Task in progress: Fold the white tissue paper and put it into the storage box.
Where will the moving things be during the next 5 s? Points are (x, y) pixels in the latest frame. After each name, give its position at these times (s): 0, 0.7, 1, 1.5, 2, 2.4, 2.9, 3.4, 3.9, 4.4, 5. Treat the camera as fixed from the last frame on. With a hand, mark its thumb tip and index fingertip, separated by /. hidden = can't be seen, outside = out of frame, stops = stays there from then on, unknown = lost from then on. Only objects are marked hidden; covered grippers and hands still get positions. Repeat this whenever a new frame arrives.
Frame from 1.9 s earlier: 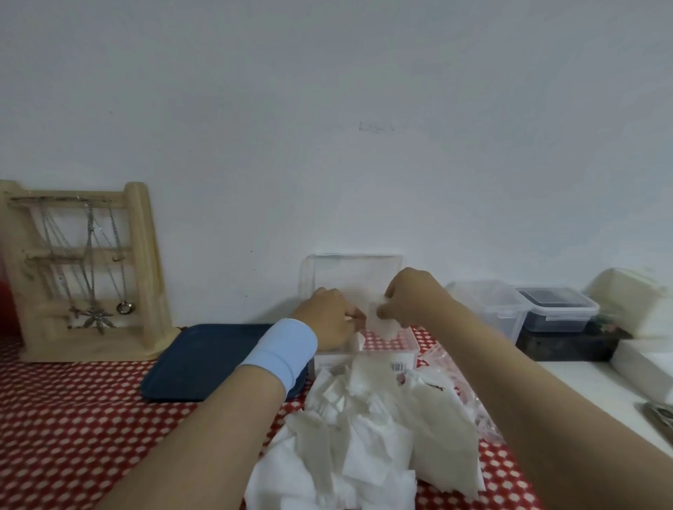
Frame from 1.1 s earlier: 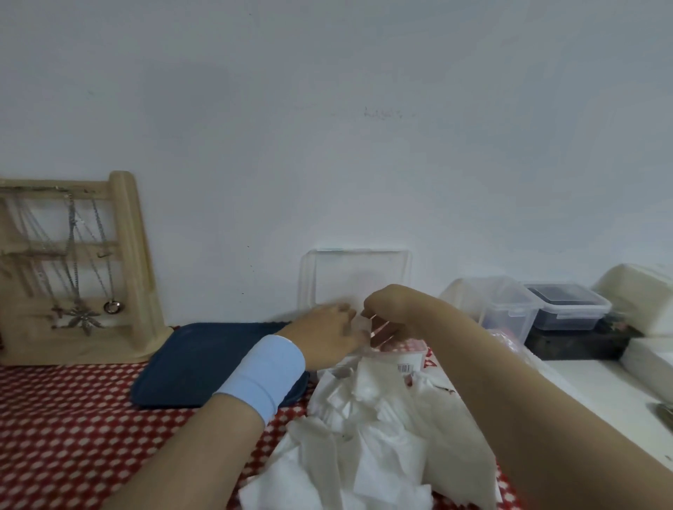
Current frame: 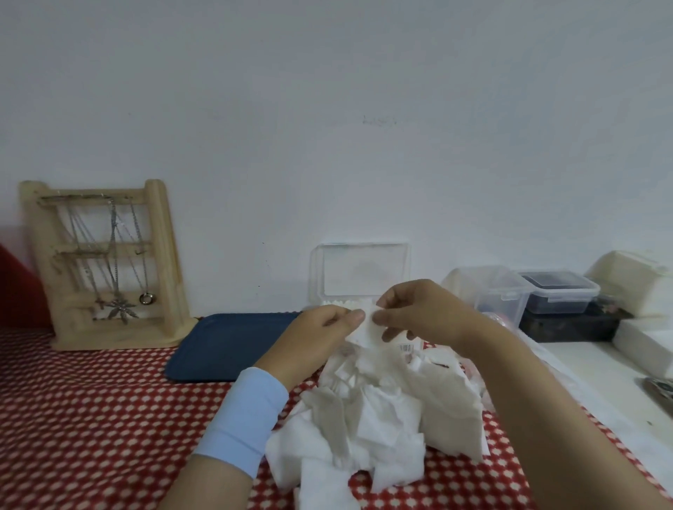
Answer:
stack of folded white tissues: (366, 328) (327, 316) (334, 321) (353, 324) (352, 324) (357, 326) (327, 322) (301, 356) (316, 363) (293, 359) (285, 357)
left hand: (361, 310)/(359, 323) (325, 322)/(329, 323) (328, 319)/(334, 327) (346, 315)/(354, 322) (335, 319)/(346, 324) (355, 324)/(359, 325) (323, 318)/(333, 323) (299, 350)/(310, 352) (305, 354)/(320, 355) (297, 367)/(302, 353) (274, 348)/(285, 355)
right hand: (373, 318)/(380, 319) (371, 373)/(362, 343) (370, 339)/(380, 328) (350, 330)/(360, 321) (361, 322)/(357, 312) (351, 323)/(353, 295) (361, 422)/(330, 384) (324, 334)/(326, 336) (306, 351)/(314, 349) (331, 393)/(347, 379) (341, 380)/(336, 370)

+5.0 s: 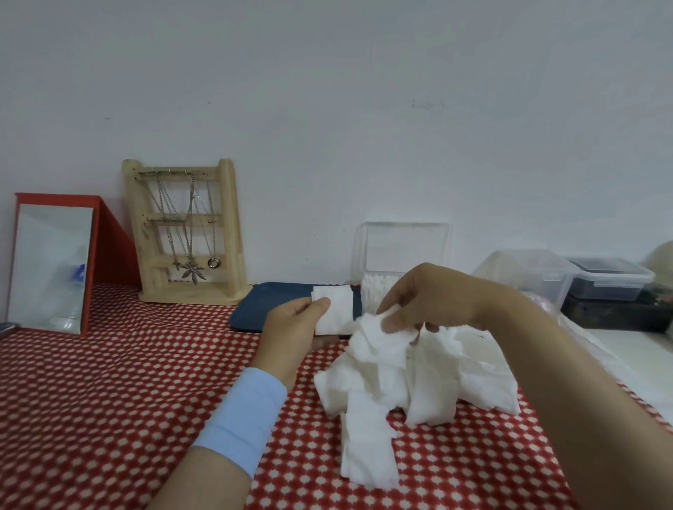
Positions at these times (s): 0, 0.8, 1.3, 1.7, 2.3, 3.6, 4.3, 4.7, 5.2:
stack of folded white tissues: (333, 310) (350, 317) (365, 323) (341, 314) (322, 309) (334, 314) (331, 312) (342, 306) (344, 305)
left hand: (325, 302)/(334, 309) (344, 308)/(352, 312) (357, 308)/(372, 315) (342, 319)/(346, 311) (316, 300)/(322, 302) (334, 314)/(336, 309) (332, 303)/(340, 303) (336, 302)/(345, 300) (345, 296)/(354, 298)
right hand: (384, 328)/(379, 321) (406, 282)/(402, 281) (362, 310)/(350, 281) (370, 292)/(370, 283) (382, 284)/(366, 288) (388, 356)/(372, 334) (358, 291)/(356, 304) (351, 285)/(354, 296) (352, 294)/(362, 294)

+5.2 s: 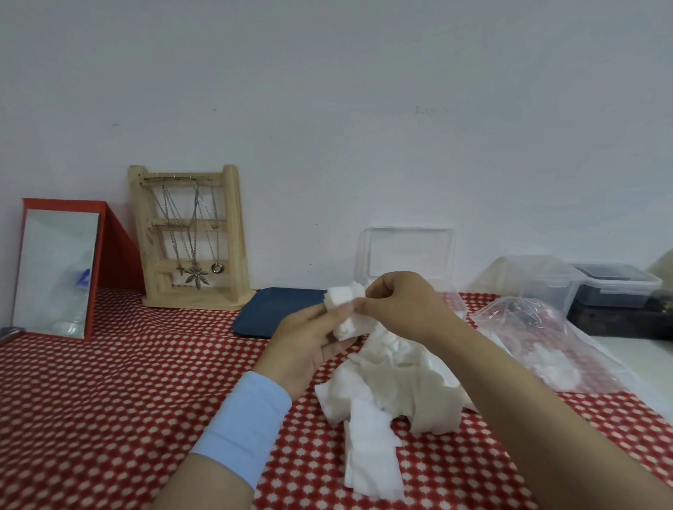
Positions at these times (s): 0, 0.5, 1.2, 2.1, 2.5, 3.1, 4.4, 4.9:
stack of folded white tissues: (348, 311) (369, 315) (438, 282) (417, 287) (419, 289) (419, 289) hidden hidden
stack of folded white tissues: hidden hidden hidden hidden hidden (368, 349) (312, 321) (335, 328)
left hand: (349, 303)/(357, 305) (363, 323)/(350, 297) (420, 282)/(420, 280) (416, 290)/(406, 268) (410, 277)/(404, 262) (354, 338)/(363, 342) (306, 316)/(314, 324) (324, 320)/(333, 322)
right hand: (356, 301)/(366, 301) (368, 310)/(361, 312) (439, 280)/(448, 281) (426, 276)/(428, 296) (422, 268)/(425, 280) (363, 350)/(381, 350) (333, 366)/(319, 354) (350, 315)/(347, 310)

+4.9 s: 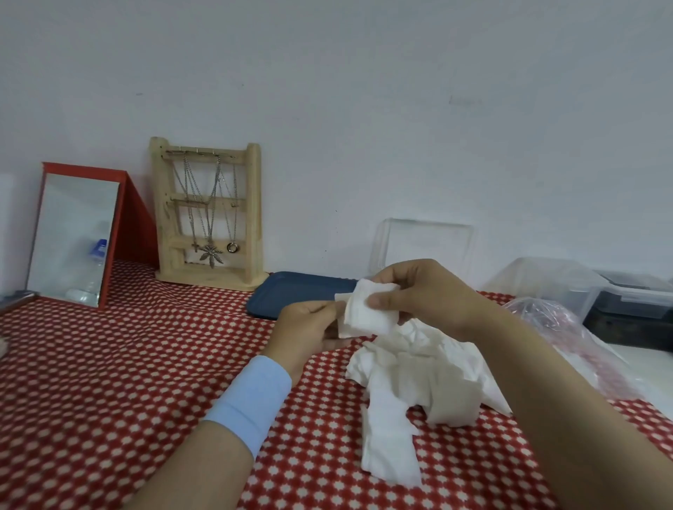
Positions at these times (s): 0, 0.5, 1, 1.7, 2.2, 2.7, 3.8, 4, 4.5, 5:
stack of folded white tissues: (353, 314) (374, 308) (356, 306) (363, 313) (342, 308) (353, 303) (364, 306) (366, 312) (372, 317) (398, 306)
left hand: (343, 305)/(352, 309) (359, 305)/(370, 308) (350, 315)/(357, 308) (365, 320)/(365, 308) (339, 306)/(341, 300) (342, 295)/(346, 296) (346, 304)/(357, 305) (348, 305)/(360, 308) (365, 315)/(368, 307) (388, 314)/(380, 279)
right hand: (372, 302)/(369, 296) (370, 300)/(373, 290) (386, 281)/(397, 282) (361, 303)/(363, 294) (395, 336)/(401, 348) (380, 303)/(373, 304) (360, 303)/(363, 296) (360, 313)/(367, 294) (372, 296)/(370, 297) (394, 306)/(389, 308)

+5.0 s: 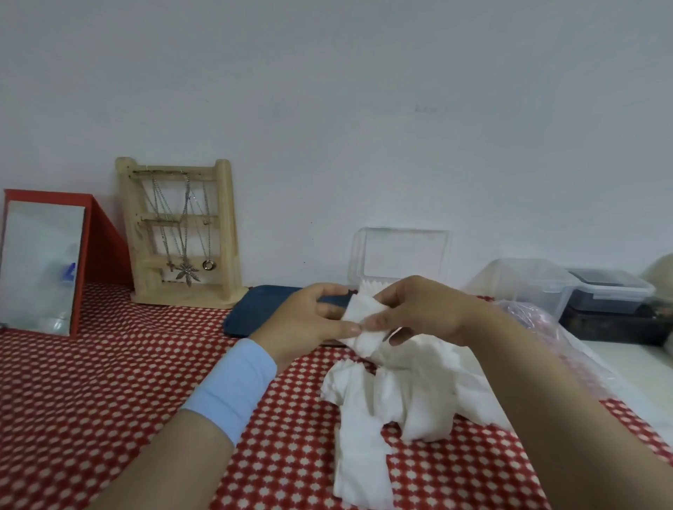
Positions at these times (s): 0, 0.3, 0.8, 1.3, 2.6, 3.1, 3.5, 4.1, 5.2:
stack of folded white tissues: (367, 324) (435, 262) (439, 289) (415, 292) (424, 289) (424, 289) hidden hidden hidden
stack of folded white tissues: hidden hidden hidden hidden (413, 335) (396, 340) (398, 309) (384, 309) (366, 306)
left hand: (359, 331)/(351, 294) (390, 261)/(393, 253) (409, 294)/(418, 293) (409, 299)/(406, 282) (404, 326)/(413, 321) (383, 338)/(394, 329) (383, 293)/(392, 296) (386, 300)/(391, 310) (362, 298)/(365, 294)
right hand: (363, 323)/(360, 325) (441, 261)/(442, 263) (443, 285)/(452, 277) (430, 285)/(429, 292) (419, 334)/(418, 328) (400, 337)/(414, 336) (404, 305)/(407, 311) (394, 295)/(394, 301) (403, 304)/(411, 308)

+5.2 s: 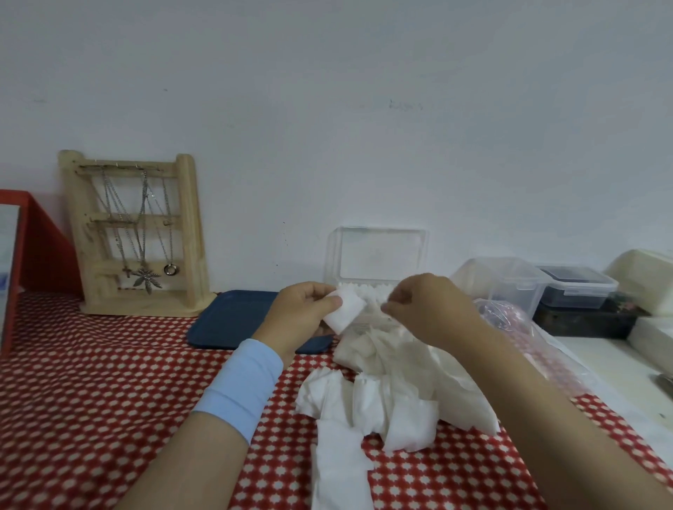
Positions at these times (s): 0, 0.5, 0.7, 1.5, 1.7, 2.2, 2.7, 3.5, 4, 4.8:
stack of folded white tissues: (344, 309) (338, 308) (328, 304) (361, 316) (360, 304) (341, 298) (355, 297) (366, 300) (365, 308) (291, 338)
left hand: (340, 301)/(342, 297) (329, 300)/(332, 291) (323, 297)/(328, 294) (361, 297)/(368, 301) (358, 303)/(360, 294) (343, 294)/(343, 291) (355, 291)/(362, 289) (352, 296)/(364, 297) (362, 314)/(367, 302) (285, 339)/(294, 336)
right hand: (382, 305)/(391, 310) (394, 301)/(391, 306) (382, 295)/(370, 298) (371, 309)/(357, 259) (364, 287)/(381, 264) (381, 284)/(389, 289) (372, 290)/(382, 292) (368, 297)/(373, 295) (366, 307)/(376, 307) (331, 384)/(321, 381)

